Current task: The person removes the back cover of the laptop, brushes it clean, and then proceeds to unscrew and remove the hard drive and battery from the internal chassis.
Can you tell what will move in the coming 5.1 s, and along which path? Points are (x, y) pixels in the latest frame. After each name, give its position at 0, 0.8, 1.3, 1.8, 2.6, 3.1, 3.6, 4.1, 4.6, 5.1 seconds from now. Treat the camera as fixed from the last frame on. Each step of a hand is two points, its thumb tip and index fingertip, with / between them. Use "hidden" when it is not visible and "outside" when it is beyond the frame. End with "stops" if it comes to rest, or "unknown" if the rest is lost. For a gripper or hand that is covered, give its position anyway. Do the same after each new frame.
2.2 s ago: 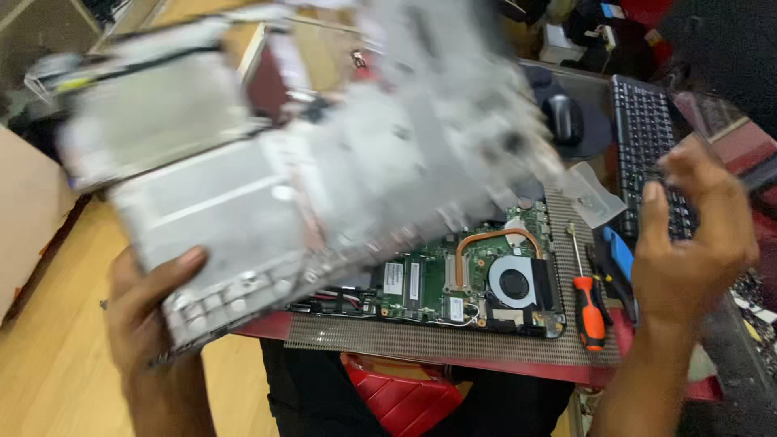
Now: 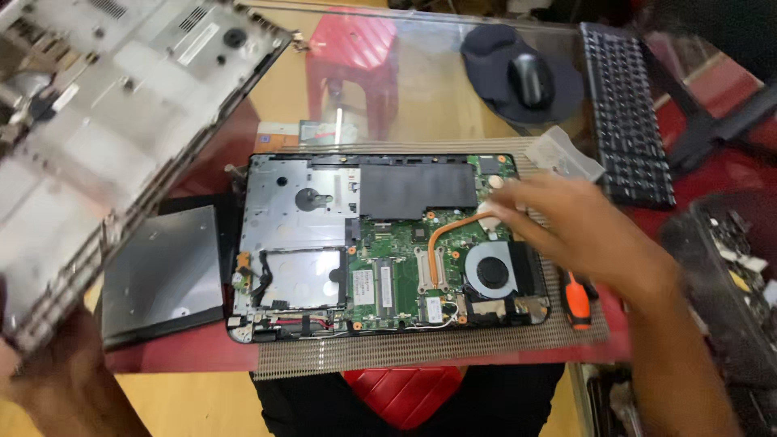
laptop back cover: (79, 134) (538, 51) (495, 62) (396, 72) (360, 96) stops
blue-handled brush: (621, 254) (621, 254) (621, 254) (621, 254) (621, 254) (621, 254) (621, 254) (621, 254) (636, 261) (633, 241)
silver optical drive: (160, 269) (160, 269) (160, 269) (160, 269) (160, 269) (151, 266) (123, 264) (145, 270) (149, 244) (144, 218)
small metal hinge piece: (299, 41) (299, 41) (260, 21) (234, 26) (227, 26) stops
left hand: (6, 294)/(7, 266) (250, 56)/(267, 37) (264, 36)/(281, 25) (237, 44)/(249, 26) (170, 236)/(145, 210) (211, 275)/(146, 232) (216, 228)/(162, 205) (233, 212)/(161, 200) (218, 204)/(136, 178) (226, 159)/(162, 152)
right hand: (493, 223)/(489, 216) (712, 42)/(726, 30) (618, 48)/(626, 37) (504, 62)/(505, 58) (478, 110)/(491, 114) (484, 135)/(507, 139) (664, 344)/(646, 311) (622, 345)/(600, 335) (631, 280)/(639, 258) (630, 265)/(644, 249)

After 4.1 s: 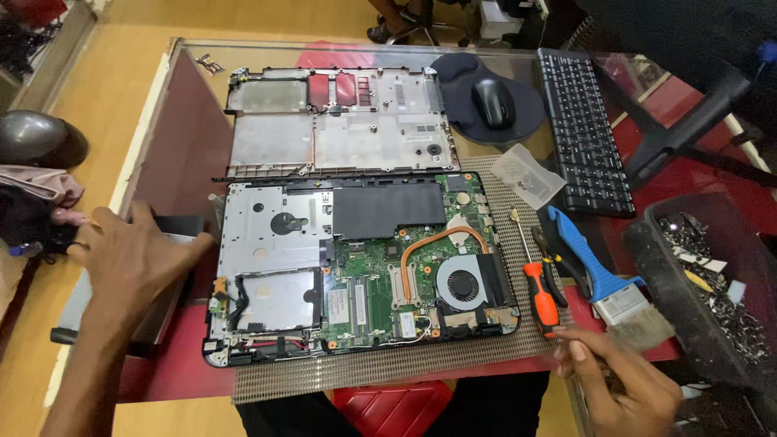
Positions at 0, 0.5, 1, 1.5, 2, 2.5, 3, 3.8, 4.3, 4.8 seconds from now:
laptop back cover: (340, 121) (340, 121) (340, 121) (340, 121) (340, 121) (337, 121) (336, 119) (348, 117) (348, 114) (328, 100)
blue-handled brush: (601, 279) (591, 267) (598, 247) (730, 392) (747, 392) (703, 377) (683, 361) (675, 340) (668, 321) (503, 154)
silver optical drive: (121, 291) (133, 266) (122, 243) (114, 250) stops
left hand: (212, 234)/(143, 225) (198, 228)/(119, 206) (207, 184)/(146, 180) (251, 153)/(214, 152) (210, 183)/(215, 169) (253, 172)/(231, 174) (229, 172)/(211, 184) (241, 156)/(242, 142) (268, 138)/(265, 131) (253, 151)/(245, 106)
right hand: (580, 344)/(560, 336) (592, 284)/(599, 262) (596, 270)/(608, 254) (770, 336)/(760, 313) (740, 429)/(721, 400) (688, 393)/(681, 380) (664, 381)/(662, 371) unknown

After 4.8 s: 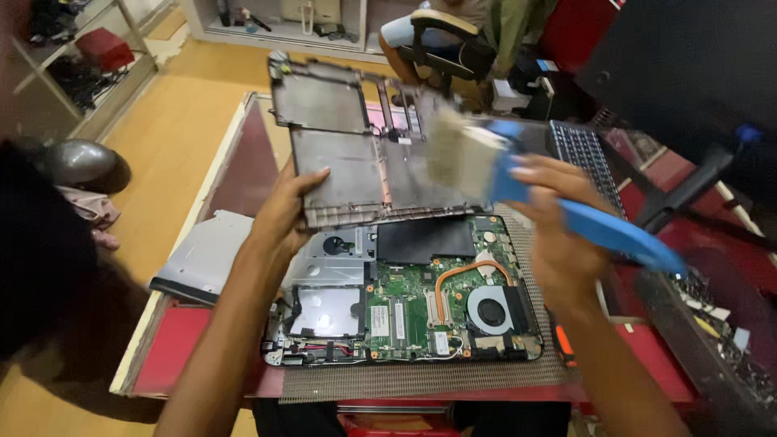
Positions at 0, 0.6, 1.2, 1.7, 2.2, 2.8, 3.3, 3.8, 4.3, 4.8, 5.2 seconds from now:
laptop back cover: (386, 146) (334, 137) (323, 209) (395, 269) (352, 259) (332, 288) (328, 299) (296, 292) (318, 315) (315, 309) (263, 295)
blue-handled brush: (534, 194) (426, 346) (524, 241) (410, 246) (391, 357) (461, 285) (516, 200) (563, 227) (564, 222) (566, 254) (603, 269)
left hand: (330, 179)/(323, 146) (299, 245)/(285, 204) (271, 359)/(242, 323) (336, 379)/(313, 335) (304, 397)/(267, 357) (290, 422)/(254, 383) (288, 432)/(248, 390) outside/(191, 408) outside outside/(222, 414) outside/(171, 415)
right hand: (540, 195)/(528, 184) (395, 338)/(401, 340) (487, 273)/(483, 242) (430, 289)/(377, 252) (362, 355)/(334, 287) (441, 264)/(449, 179) (463, 182)/(493, 123) (507, 238)/(492, 180) (494, 210)/(485, 139) (495, 240)/(483, 187) (530, 282)/(507, 237)

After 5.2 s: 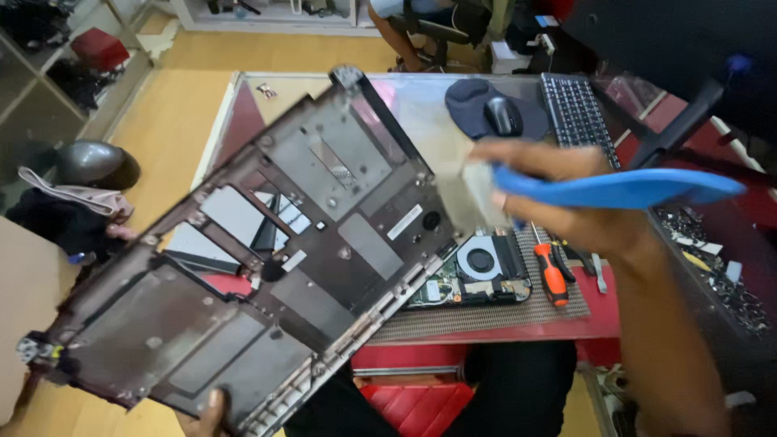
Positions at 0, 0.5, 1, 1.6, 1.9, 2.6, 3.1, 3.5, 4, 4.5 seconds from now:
laptop back cover: (267, 265) (237, 248) (262, 247) (281, 215) (290, 205) (295, 204) (322, 223) (332, 224) (249, 237) (233, 249)
blue-handled brush: (559, 192) (530, 211) (485, 199) (417, 319) (410, 316) (378, 310) (342, 286) (310, 311) (436, 265) (457, 224)
left hand: (222, 394)/(196, 377) (215, 381)/(215, 364) (236, 378)/(200, 358) (252, 337)/(247, 312) (282, 337)/(276, 340) (290, 335)/(277, 314) (311, 359)/(306, 314) (325, 334)/(307, 315) (227, 369)/(236, 358) (205, 378)/(181, 351)
right hand: (494, 213)/(469, 173) (470, 223)/(453, 189) (446, 195)/(466, 153) (387, 305)/(377, 268) (372, 328)/(355, 285) (346, 300)/(331, 246) (293, 304)/(280, 279) (254, 302)/(235, 267) (406, 262)/(405, 230) (409, 228)/(406, 197)

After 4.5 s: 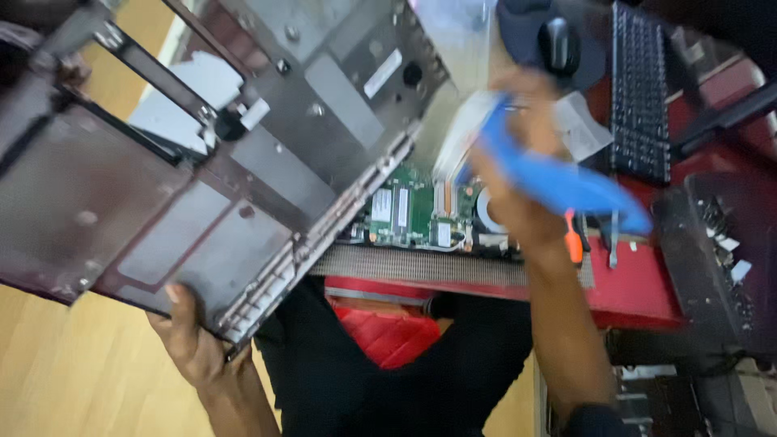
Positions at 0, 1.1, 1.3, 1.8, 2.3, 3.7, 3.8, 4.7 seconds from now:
laptop back cover: (218, 140) (309, 177) (320, 179) (281, 168) (220, 151) (265, 109) (263, 117) (251, 198)
blue-handled brush: (522, 168) (541, 67) (512, 69) (505, 163) (531, 200) (384, 347) (427, 214) (307, 65)
left hand: (175, 291)/(145, 253) (246, 284)/(243, 279) (250, 285)/(247, 278) unknown
right hand: (457, 160)/(464, 118) (480, 37)/(486, 12) (443, 68)/outside (448, 168)/(434, 115) (485, 222)/(494, 181) (348, 316)/(341, 287) (381, 216)/(389, 184) (234, 24)/(172, 16)

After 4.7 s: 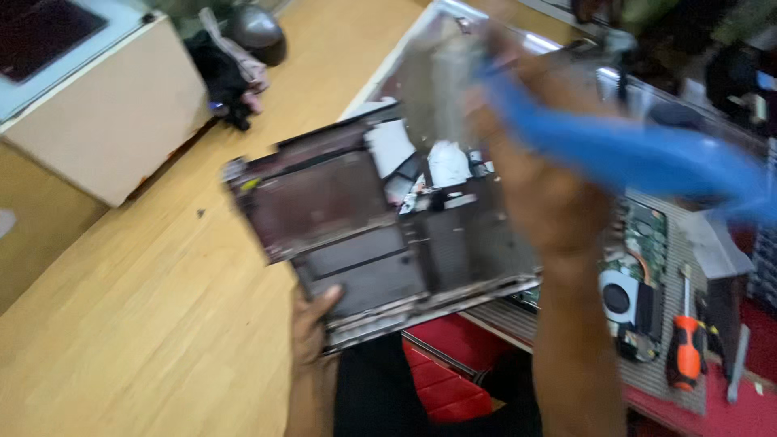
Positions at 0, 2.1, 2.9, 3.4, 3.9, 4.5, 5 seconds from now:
laptop back cover: (407, 212) (491, 207) (496, 175) (406, 68) (580, 85) (574, 88) (559, 102)
blue-handled brush: (559, 131) (591, 358) (667, 353) outside (531, 420) (541, 417) (534, 418)
left hand: (341, 294)/(331, 263) (399, 283)/(397, 257) (411, 286)/(409, 258) (332, 189)/(325, 159) (495, 57)/(500, 47) (507, 79)/(498, 84) (490, 90)/(468, 86)
right hand: (514, 96)/(493, 85) (579, 332)/(568, 313) (644, 350)/(657, 329) outside outside outside unknown

